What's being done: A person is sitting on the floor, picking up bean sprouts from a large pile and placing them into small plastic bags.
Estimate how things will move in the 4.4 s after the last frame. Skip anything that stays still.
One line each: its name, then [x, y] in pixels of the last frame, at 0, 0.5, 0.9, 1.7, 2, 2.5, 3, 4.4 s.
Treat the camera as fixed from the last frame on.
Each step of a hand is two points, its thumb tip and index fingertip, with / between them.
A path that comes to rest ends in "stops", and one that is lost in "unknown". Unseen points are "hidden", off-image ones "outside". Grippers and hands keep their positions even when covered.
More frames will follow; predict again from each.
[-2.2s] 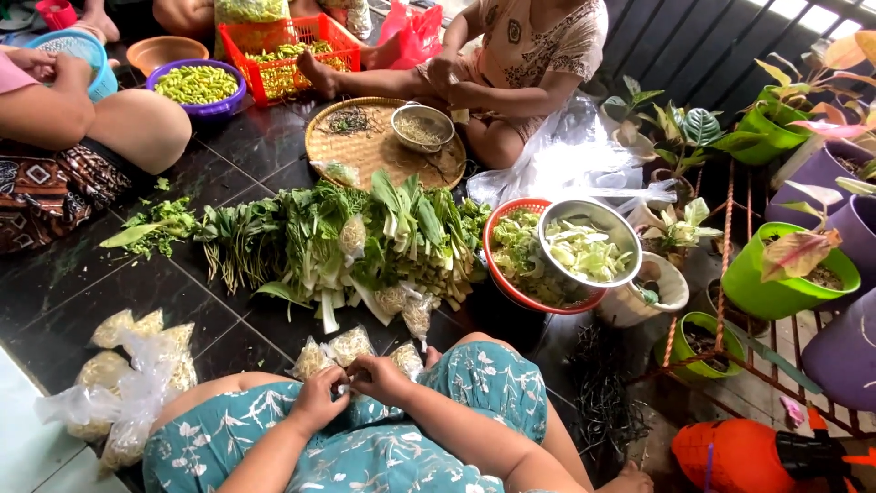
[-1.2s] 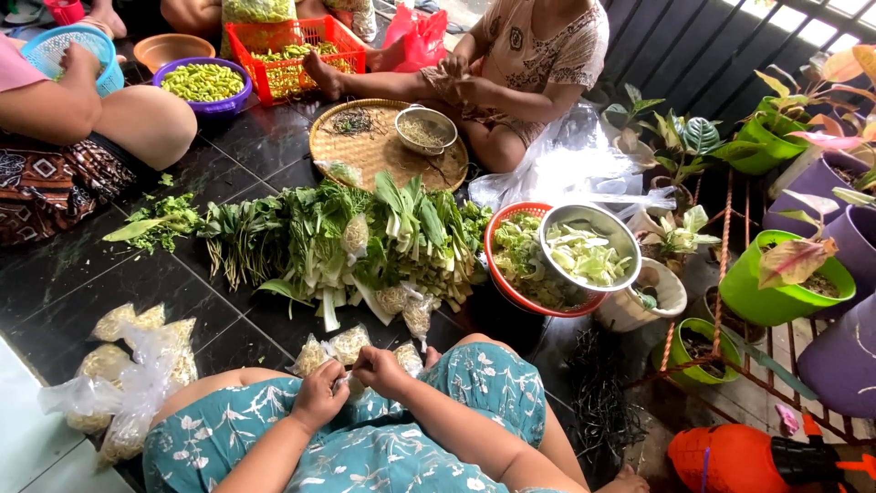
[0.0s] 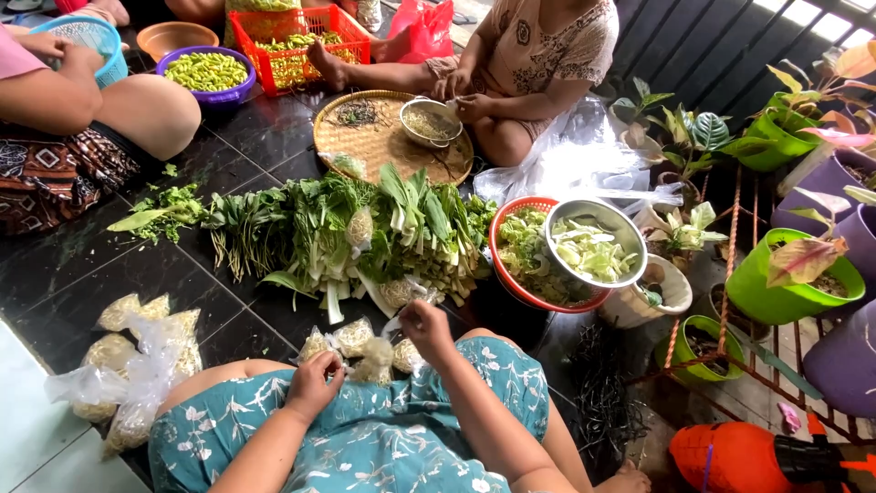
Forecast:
small plastic bag of bean sprouts: [374, 363] [409, 344] [402, 333] [349, 334] [267, 333] [98, 330] stops
small plastic bag of bean sprouts: [408, 356] [408, 356] [408, 356] [408, 356] [408, 356] [408, 356] [408, 356] [380, 306]
left hand: [340, 371]/[338, 368] [340, 366]/[334, 370] [340, 367]/[335, 368] [335, 331]/[336, 332] [146, 250]/[152, 247] [180, 359]/[162, 355] [325, 372]/[323, 353] [382, 280]/[380, 279]
right hand: [403, 324]/[403, 318] [442, 299]/[430, 296] [439, 299]/[426, 300] [375, 345]/[366, 335] [386, 345]/[383, 341] [417, 329]/[415, 325] [408, 329]/[408, 307] [252, 435]/[218, 372]

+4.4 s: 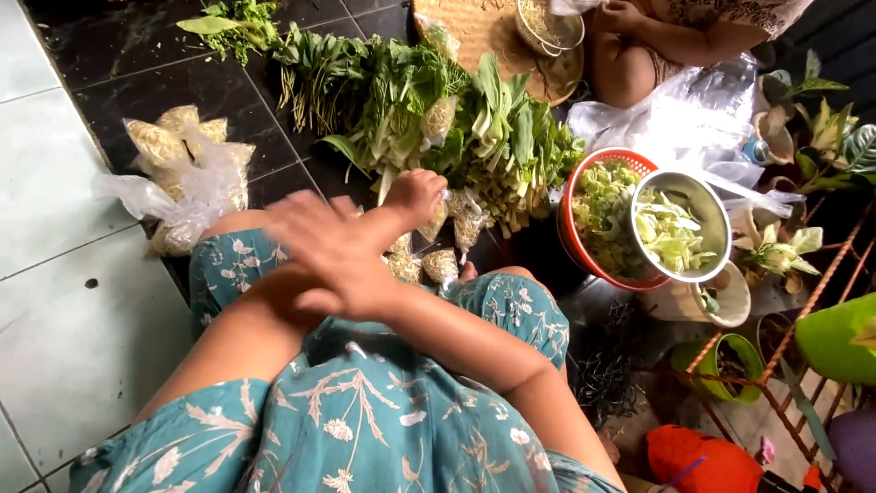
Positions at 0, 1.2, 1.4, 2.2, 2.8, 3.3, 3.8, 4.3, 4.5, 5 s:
small plastic bag of bean sprouts: [431, 218] [421, 199] [409, 209] [403, 236] [401, 241] [392, 245] [478, 239] [409, 248] [376, 221] [303, 160]
left hand: [438, 192]/[437, 189] [433, 202]/[432, 196] [424, 207]/[425, 185] [413, 219]/[418, 211] [409, 224]/[413, 217] [393, 216]/[390, 216] [363, 206]/[361, 208] [394, 228]/[405, 210] [417, 254]/[416, 242] [301, 121]/[306, 114]
right hand: [296, 307]/[274, 234] [428, 198]/[440, 173] [429, 204]/[429, 198] [426, 228]/[424, 222] [417, 224]/[420, 214] [445, 223]/[443, 222] [480, 217]/[480, 209] [450, 228]/[449, 219] [416, 240]/[410, 230] [436, 268]/[436, 256]

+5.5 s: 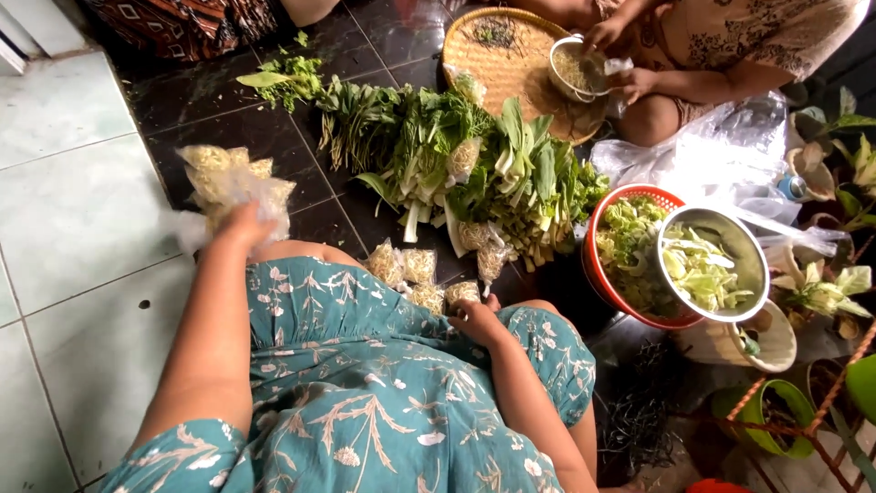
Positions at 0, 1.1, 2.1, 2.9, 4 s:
small plastic bag of bean sprouts: [418, 264] [418, 264] [424, 279] [433, 315] [431, 317]
left hand: [278, 221]/[258, 204] [388, 286]/[387, 274] [406, 298]/[404, 277] [438, 338]/[443, 306] [421, 312]/[421, 301]
right hand: [449, 321]/[451, 311] [442, 315]/[445, 306] [439, 313]/[442, 301] [427, 314]/[429, 298] [425, 312]/[424, 302]

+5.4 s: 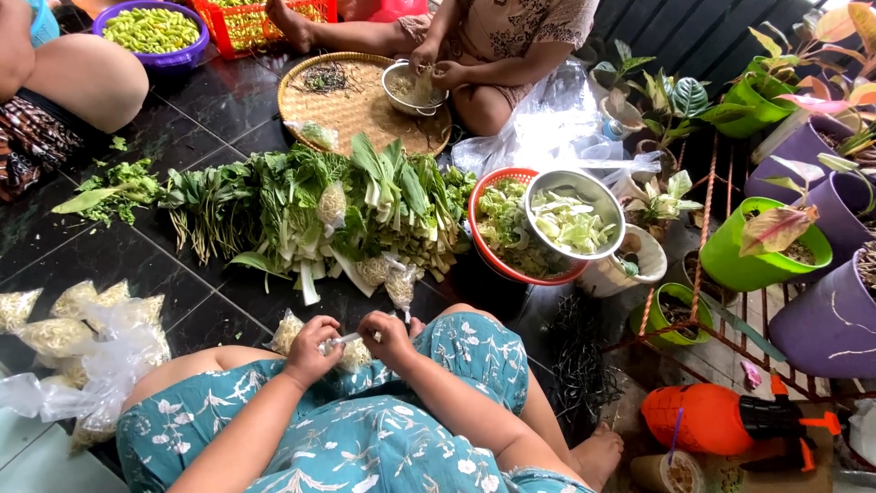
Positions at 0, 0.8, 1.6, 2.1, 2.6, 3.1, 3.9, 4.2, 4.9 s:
small plastic bag of bean sprouts: [355, 355] [376, 330] [379, 330] [382, 333] [323, 303] [380, 342] [333, 366] [183, 254] [74, 315]
left hand: [345, 345]/[339, 343] [324, 334]/[323, 333] [324, 332]/[322, 331] [369, 352]/[357, 314] [292, 309]/[290, 303] [312, 318]/[311, 316] [357, 328]/[362, 330] [169, 219]/[174, 223] [149, 348]/[122, 320]
right hand: [362, 333]/[358, 333] [392, 296]/[388, 300] [415, 295]/[414, 299] [403, 304]/[401, 305] [407, 303]/[406, 307] [426, 298]/[425, 300] [355, 330]/[351, 323] [374, 326]/[368, 321] [388, 341]/[384, 336]

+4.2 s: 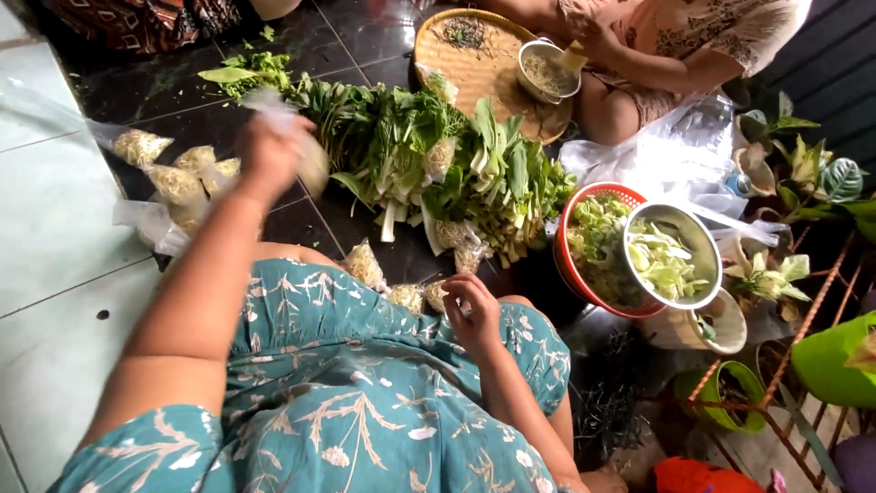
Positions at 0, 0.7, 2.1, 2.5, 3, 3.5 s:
small plastic bag of bean sprouts: [312, 166] [213, 188] stops
small plastic bag of bean sprouts: [363, 264] [363, 264] [363, 264] [407, 264] [426, 292] [424, 298]
left hand: [294, 128]/[296, 133] [231, 237]/[217, 205] [367, 279]/[372, 281] [381, 268]/[385, 264] [403, 302]/[409, 299] [411, 314]/[421, 296]
right hand: [445, 293]/[442, 287] [439, 310]/[437, 304] [423, 312]/[425, 306] [432, 305]/[434, 293] [419, 308]/[419, 300] [416, 309]/[420, 307]

